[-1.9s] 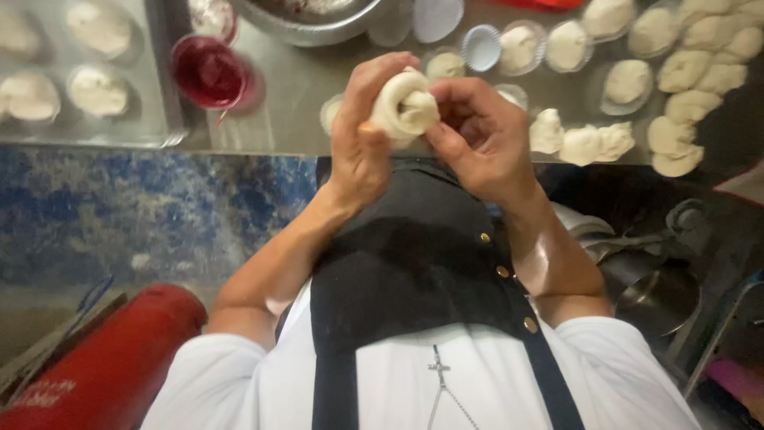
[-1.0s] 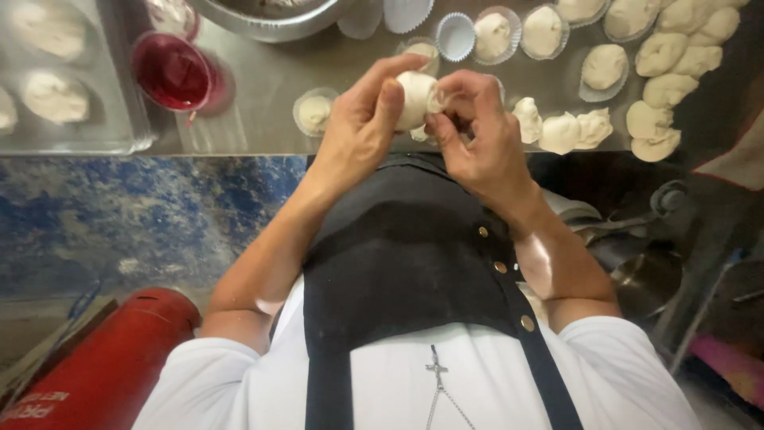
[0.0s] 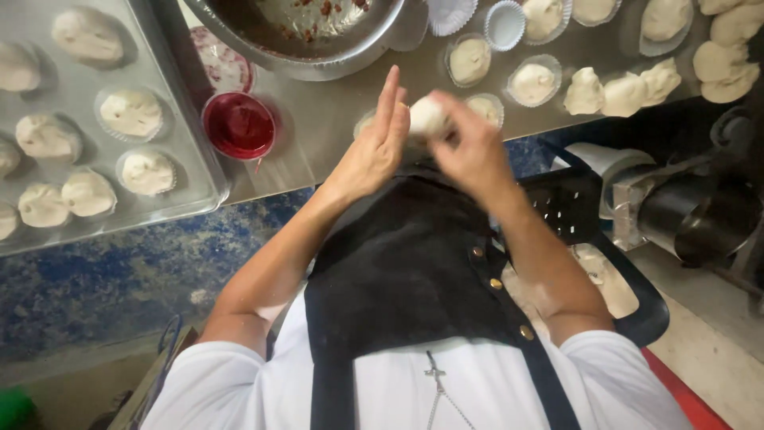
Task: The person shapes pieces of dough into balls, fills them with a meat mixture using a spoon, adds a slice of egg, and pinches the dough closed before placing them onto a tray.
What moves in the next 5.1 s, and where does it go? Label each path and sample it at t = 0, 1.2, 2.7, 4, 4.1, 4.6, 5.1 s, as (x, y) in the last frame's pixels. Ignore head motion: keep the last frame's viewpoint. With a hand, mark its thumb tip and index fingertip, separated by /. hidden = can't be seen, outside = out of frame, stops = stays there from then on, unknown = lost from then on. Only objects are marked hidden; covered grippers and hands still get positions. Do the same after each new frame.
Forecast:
white dough bun: (429, 117) (565, 76) (593, 75) stops
white dough bun: (660, 81) (660, 81) (462, 106) (338, 99) (343, 98) (340, 109) (299, 16)
metal spoon: hidden hidden outside outside outside (345, 50) (344, 35)
left hand: (404, 106)/(393, 63) (572, 168)/(584, 131) (520, 59)/outside (341, 102)/(349, 86) (346, 102)/(355, 93) (315, 102)/(341, 84) (272, 21)/outside
right hand: (429, 139)/(435, 93) (545, 90)/(581, 64) (486, 85)/outside outside (389, 19)/(384, 6) (387, 59)/(372, 48) (398, 51)/(382, 33)

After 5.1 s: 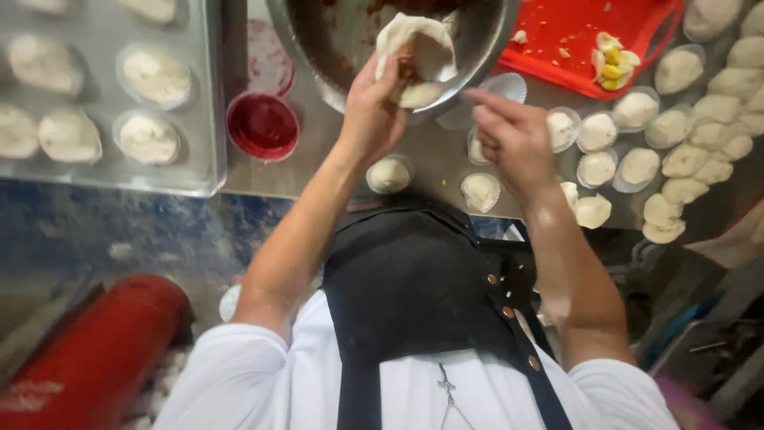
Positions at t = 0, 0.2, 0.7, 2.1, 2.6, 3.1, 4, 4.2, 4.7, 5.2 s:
white dough bun: (415, 60) (385, 68) (397, 76) (494, 84) (485, 94) (492, 99) (508, 107) (499, 113) (496, 136) (486, 138)
metal spoon: (444, 86) (473, 95) (460, 55) (460, 65) stops
boiled egg slices: hidden hidden hidden (611, 68) (584, 62) (573, 54) (523, 102) (516, 107) (498, 131) (484, 131)
left hand: (384, 54)/(403, 31) (380, 65)/(378, 40) (391, 77)/(387, 49) (490, 80)/(487, 57) (485, 92)/(482, 70) (494, 95)/(494, 72) (502, 106)/(505, 82) (505, 119)/(506, 86) (503, 143)/(506, 104) (484, 145)/(483, 100)
right hand: (487, 114)/(475, 94) (496, 134)/(493, 108) (483, 121)/(485, 86) (627, 62)/(635, 59) (582, 71)/(592, 57) (575, 58)/(584, 49) (533, 120)/(544, 91) (526, 134)/(536, 114) (521, 171)/(521, 151) (544, 161)/(556, 147)

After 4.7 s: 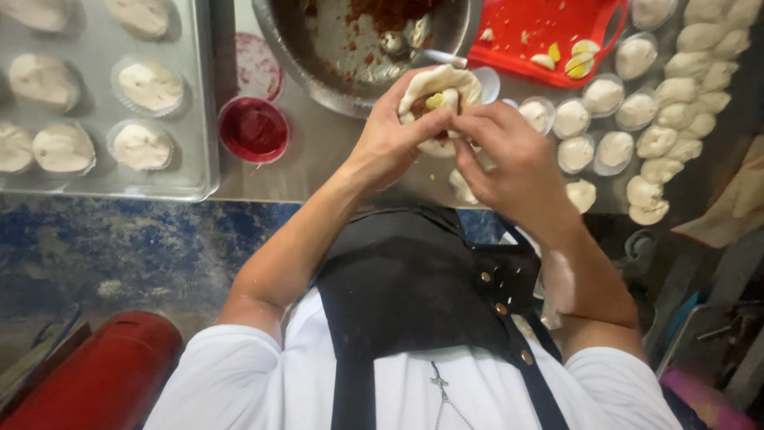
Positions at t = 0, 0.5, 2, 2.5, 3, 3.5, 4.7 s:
white dough bun: (439, 105) (429, 107) (452, 143) (449, 122) (442, 110) (457, 113) (437, 113)
left hand: (446, 112)/(450, 73) (425, 114)/(424, 68) (452, 141)/(476, 116) (436, 126)/(440, 63) (438, 118)/(446, 64) (440, 115)/(457, 84) (395, 76)/(449, 77)
right hand: (466, 139)/(461, 116) (486, 126)/(497, 111) (459, 148)/(474, 127) (459, 134)/(473, 125) (455, 127)/(468, 112) (447, 134)/(464, 112) (465, 125)/(475, 106)

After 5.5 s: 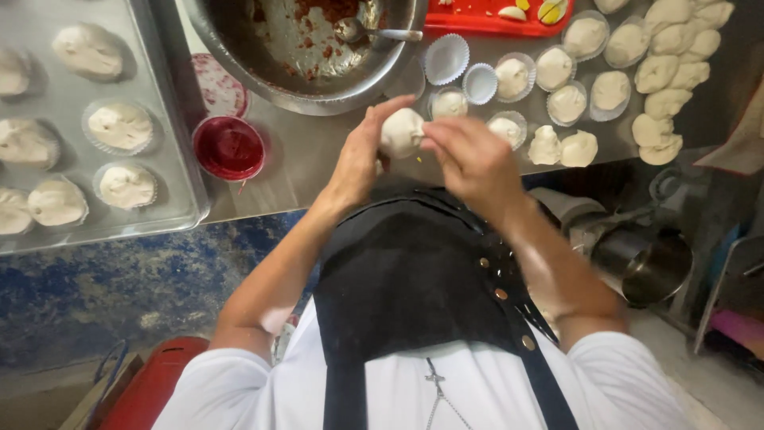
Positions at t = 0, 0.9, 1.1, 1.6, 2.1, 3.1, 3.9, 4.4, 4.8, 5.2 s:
white dough bun: (402, 133) (394, 113) (393, 110) (412, 99) (460, 98) (639, 123) stops
white dough bun: (578, 148) (578, 148) (578, 148) (578, 148) (578, 148) (578, 152) (365, 150) (367, 167) (363, 128) (371, 105)
metal spoon: (378, 32) (378, 32) (378, 32) (378, 32) (378, 32) (378, 32) (378, 32) (390, 30) outside (391, 48)
white paper liner: (406, 79) (401, 83) (394, 116) (411, 92) (457, 101) (642, 125) stops
left hand: (373, 113)/(412, 102) (368, 108)/(371, 95) (378, 115)/(371, 99) (392, 93)/(393, 71) (459, 109)/(447, 79) (498, 122)/(505, 119) (327, 89)/(378, 57) (375, 165)/(382, 160) (373, 132)/(375, 119) (377, 106)/(381, 96)
right hand: (419, 154)/(428, 122) (402, 105)/(390, 79) (393, 116)/(394, 87) (410, 111)/(423, 76) (468, 116)/(484, 79) (579, 160)/(580, 144) (381, 128)/(389, 58) (396, 45)/(404, 30) (411, 16)/outside (415, 56)/(407, 54)

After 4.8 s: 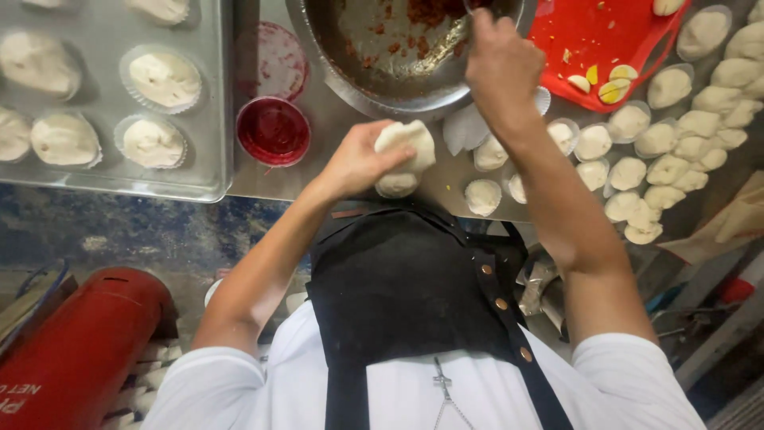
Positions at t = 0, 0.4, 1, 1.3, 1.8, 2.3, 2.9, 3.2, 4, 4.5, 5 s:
white dough bun: (405, 147) (417, 123) (415, 60) (368, 69) (398, 131) (397, 136) (397, 60) (398, 58) (398, 58) (397, 67) (403, 79)
metal spoon: (469, 7) (452, 70) (448, 82) (480, 53) (467, 51) (435, 67) (438, 82) (440, 75) (452, 96) (479, 51) (486, 32)
white egg wedge: (579, 84) (579, 84) (579, 84) (579, 84) (579, 84) (579, 84) (579, 84) (579, 84) (579, 84) (579, 84) (594, 80)
left hand: (412, 153)/(416, 138) (421, 124)/(426, 114) (391, 49)/(414, 33) (354, 61)/(377, 48) (394, 121)/(407, 107) (393, 123)/(404, 106) (402, 54)/(397, 31) (405, 62)/(400, 36) (389, 50)/(398, 32) (399, 58)/(399, 40) (403, 72)/(405, 54)
right hand: (482, 46)/(484, 25) (471, 85)/(463, 78) (475, 116)/(463, 88) (497, 84)/(494, 68) (479, 61)/(469, 49) (464, 79)/(455, 67) (456, 130)/(459, 92) (457, 130)/(462, 90) (475, 121)/(462, 107) (483, 86)/(487, 64) (591, 83)/(599, 80)

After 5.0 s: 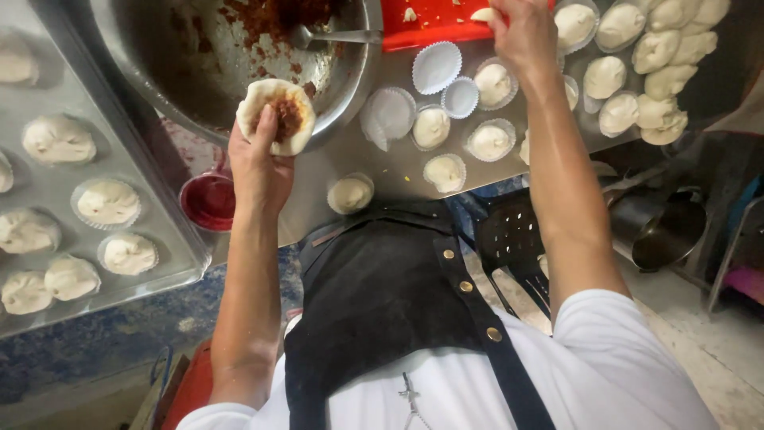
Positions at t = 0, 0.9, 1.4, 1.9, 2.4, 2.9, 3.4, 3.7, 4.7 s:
white dough bun: (276, 116) (343, 119) (348, 126) (330, 136) (329, 132) (317, 140) (339, 149) (355, 177) (355, 176)
white egg wedge: (485, 16) (345, 109) (344, 129) (329, 133) (328, 128) (317, 135) (343, 143) (361, 176) hidden
yellow egg yolk piece: (482, 8) (482, 8) (482, 8) outside (404, 63) (319, 119) (340, 129) (349, 157) hidden
left hand: (267, 112)/(267, 94) (340, 118)/(347, 94) (342, 129)/(349, 99) (328, 138)/(330, 107) (335, 135)/(332, 101) (322, 149)/(310, 108) (339, 157)/(329, 118) (351, 183)/(356, 140) (357, 172)/(369, 148)
right hand: (492, 17)/(499, 9) (368, 117)/(368, 103) (373, 140)/(366, 127) outside (400, 82)/(405, 59) (361, 159)/(364, 137) (370, 164)/(377, 150) (385, 189)/(389, 165) (373, 184)/(378, 168)

